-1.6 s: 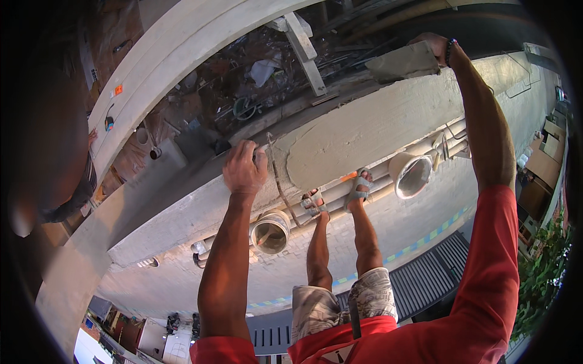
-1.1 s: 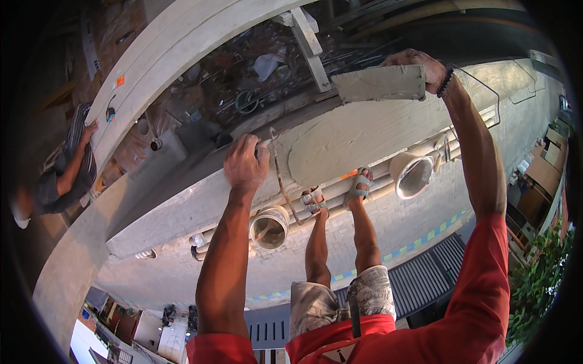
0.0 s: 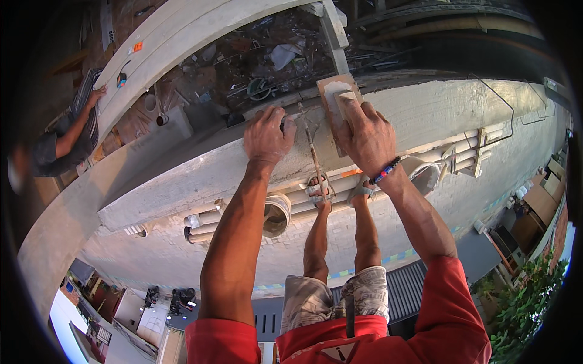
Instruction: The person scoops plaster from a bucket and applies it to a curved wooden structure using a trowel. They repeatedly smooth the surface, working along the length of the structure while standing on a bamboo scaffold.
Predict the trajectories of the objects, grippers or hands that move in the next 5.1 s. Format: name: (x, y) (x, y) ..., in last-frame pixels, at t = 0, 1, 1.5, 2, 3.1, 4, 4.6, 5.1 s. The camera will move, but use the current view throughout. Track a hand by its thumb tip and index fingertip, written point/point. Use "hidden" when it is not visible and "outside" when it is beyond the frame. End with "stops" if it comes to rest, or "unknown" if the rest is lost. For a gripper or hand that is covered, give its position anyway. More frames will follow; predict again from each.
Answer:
wooden plastering trowel: (343, 111) (370, 101) (366, 149) (330, 138) (461, 110) (472, 106) (345, 147) (416, 118)
left hand: (289, 120)/(282, 115) (289, 119)/(283, 115) (287, 118)/(282, 115) (283, 117)/(277, 115) (276, 117)/(272, 115) (271, 119)/(269, 116) (281, 115)/(273, 116) (283, 118)/(278, 117)
right hand: (344, 121)/(347, 105) (395, 109)/(384, 83) (389, 158)/(378, 139) (341, 170)/(354, 148) (459, 127)/(471, 121) (475, 121)/(484, 114) (362, 169)/(373, 143) (425, 136)/(435, 125)

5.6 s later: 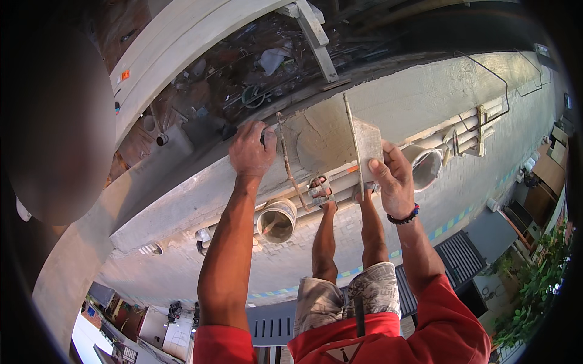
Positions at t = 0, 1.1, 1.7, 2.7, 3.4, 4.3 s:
wooden plastering trowel: (361, 147) (441, 73) (329, 82) (445, 170) (383, 172) (412, 192)
left hand: (271, 130)/(265, 126) (270, 131)/(265, 127) (270, 130)/(267, 126) (256, 125)/(255, 124) (240, 123)/(237, 122) (251, 124)/(248, 124)
right hand: (374, 160)/(370, 145) (464, 80)/(451, 71) (334, 57)/(328, 61) (453, 185)/(441, 169) (395, 178)/(386, 174) (425, 203)/(412, 188)

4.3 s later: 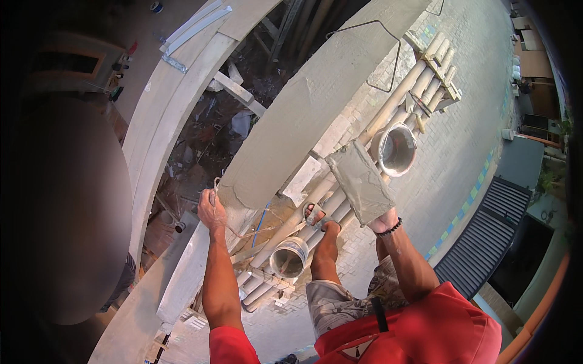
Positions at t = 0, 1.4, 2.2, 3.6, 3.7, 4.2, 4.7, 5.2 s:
wooden plastering trowel: (361, 182) (448, 112) (366, 34) (373, 13) (371, 18) (352, 43) (410, 13) (362, 27)
left hand: (213, 192)/(213, 192) (391, 49)/(384, 43) (287, 73)/(282, 90) (284, 69)/(279, 94) (286, 70)/(277, 93) (286, 71)/(275, 92) (287, 71)/(276, 94) (276, 76)/(271, 100)
right hand: (379, 184)/(360, 178) (462, 118)/(446, 111) (378, 31)/(364, 18) (385, 12)/(379, 1) (383, 19)/(377, 6) (371, 47)/(362, 30) (413, 22)/(418, 12) (372, 38)/(372, 20)

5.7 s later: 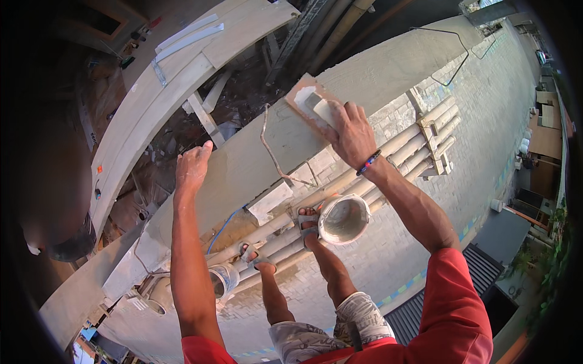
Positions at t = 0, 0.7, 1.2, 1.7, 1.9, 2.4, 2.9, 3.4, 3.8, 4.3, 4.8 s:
wooden plastering trowel: (314, 107) (415, 60) (367, 75) (380, 70) (362, 58) (313, 64) (335, 70) (367, 97) (299, 139) (269, 131) (259, 124)
left hand: (209, 140)/(206, 160) (209, 143)/(205, 160) (209, 143)/(205, 157) (221, 148)/(209, 144) (226, 161)/(209, 149) (251, 259)/(243, 251) (276, 261)/(269, 253) (364, 174)/(326, 152) (338, 223)/(320, 201) (209, 175)/(197, 161) (168, 186)/(163, 176)
right hand: (332, 122)/(339, 98) (421, 64)/(428, 57) (378, 81)/(383, 68) (399, 64)/(387, 62) (375, 45)/(366, 46) (310, 44)/(310, 50) (350, 48)/(336, 52) (402, 105)/(379, 89) (314, 150)/(312, 136) (281, 125)/(272, 104) (264, 116)/(255, 103)

